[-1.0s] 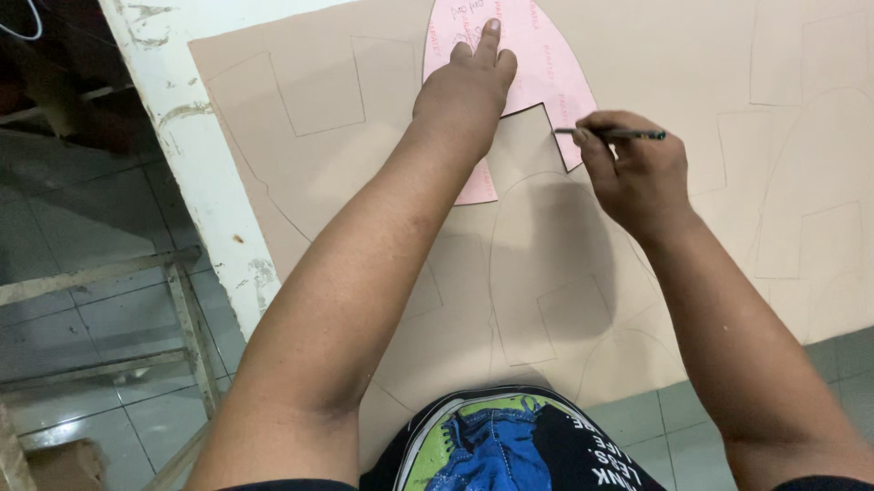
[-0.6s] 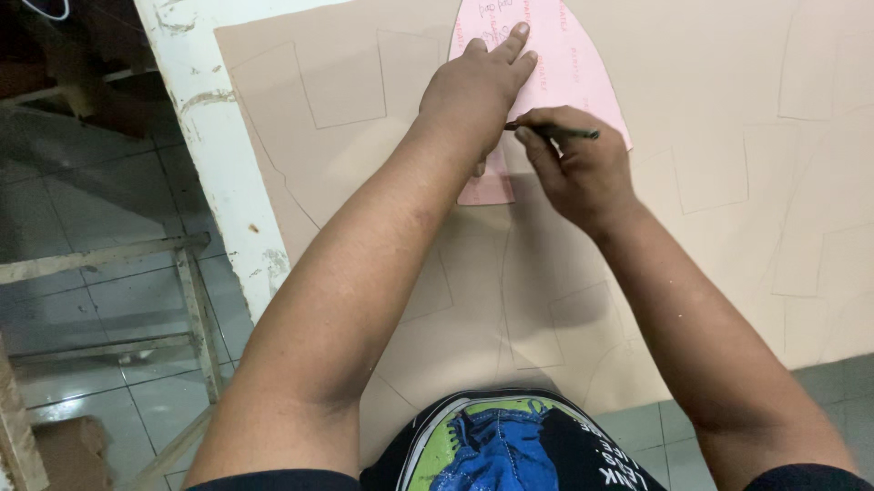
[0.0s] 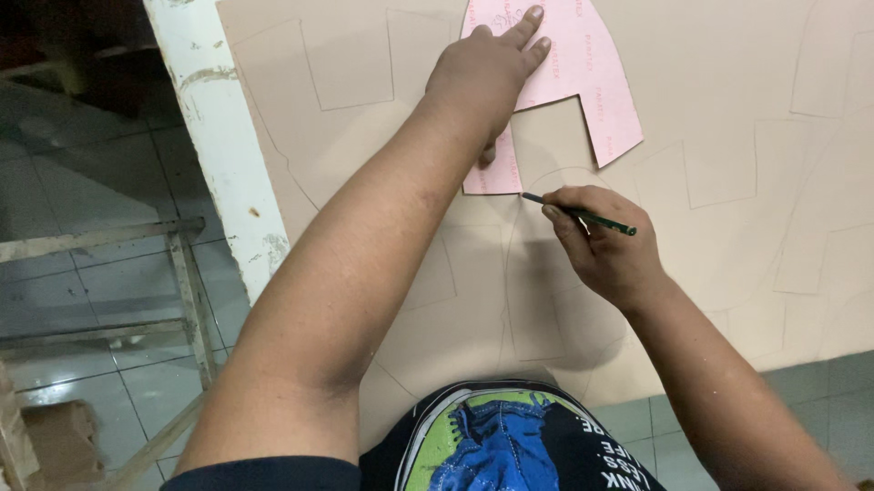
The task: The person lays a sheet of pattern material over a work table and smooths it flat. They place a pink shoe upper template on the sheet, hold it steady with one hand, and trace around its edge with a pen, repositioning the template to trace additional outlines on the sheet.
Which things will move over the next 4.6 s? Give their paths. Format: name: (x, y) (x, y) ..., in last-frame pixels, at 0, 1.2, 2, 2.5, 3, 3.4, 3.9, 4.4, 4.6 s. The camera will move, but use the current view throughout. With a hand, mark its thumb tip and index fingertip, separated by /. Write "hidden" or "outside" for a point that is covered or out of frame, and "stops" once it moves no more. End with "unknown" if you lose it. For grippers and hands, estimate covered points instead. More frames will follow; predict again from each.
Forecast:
pink shoe upper template: (544, 71) (538, 60) (534, 73) (690, 306) (804, 379) (841, 437) (805, 372) (817, 313) outside
dark green pen: (579, 213) (627, 77) (626, 136) (759, 398) (804, 476) outside (873, 480) outside outside
left hand: (466, 155)/(542, 38) (499, 116)/(517, 76) (479, 405)/(488, 376) (371, 378)/(386, 375) (414, 441)/(410, 420) (535, 464)/(522, 438) (547, 410)/(524, 380) (547, 386)/(523, 369) (545, 382)/(520, 367)
right hand: (546, 210)/(549, 201) (616, 111)/(625, 81) (576, 200)/(645, 136) (681, 404)/(752, 390) (811, 472)/(791, 443) outside/(784, 489) outside/(836, 451) outside outside

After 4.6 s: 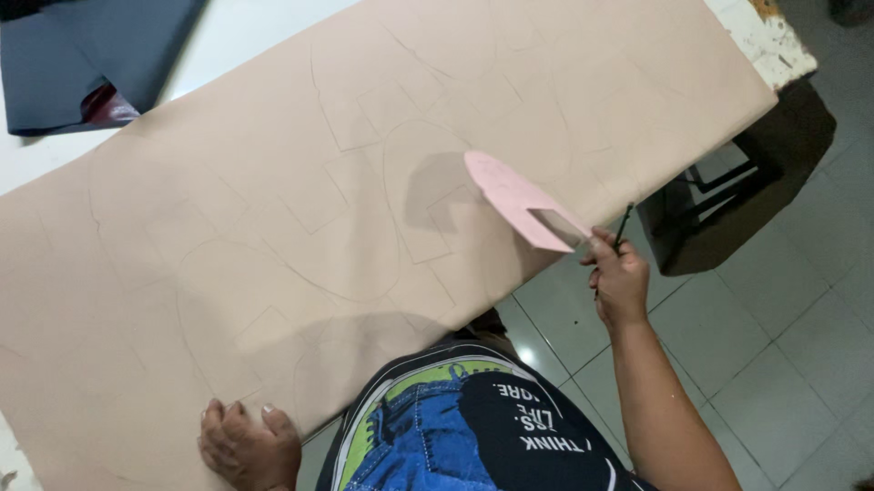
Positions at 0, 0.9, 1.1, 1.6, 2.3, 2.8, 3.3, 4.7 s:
pink shoe upper template: (516, 196) (554, 135) (597, 80) (480, 126) (427, 180) stops
dark green pen: (616, 243) (638, 162) (676, 115) (556, 126) (537, 44) (524, 58) (583, 90) (628, 34)
left hand: (269, 411)/(234, 406) (264, 376)/(220, 409) (264, 375)/(236, 405) (267, 373)/(238, 404) (269, 376)/(239, 405) (269, 377)/(237, 405) (268, 378)/(244, 404) (279, 373)/(234, 398)
right hand: (594, 240)/(594, 233) (617, 172)/(634, 157) (647, 125)/(666, 120) (549, 149)/(561, 123) (524, 37)/(511, 65) (503, 58)/(499, 63) (550, 104)/(550, 103) (597, 31)/(596, 28)

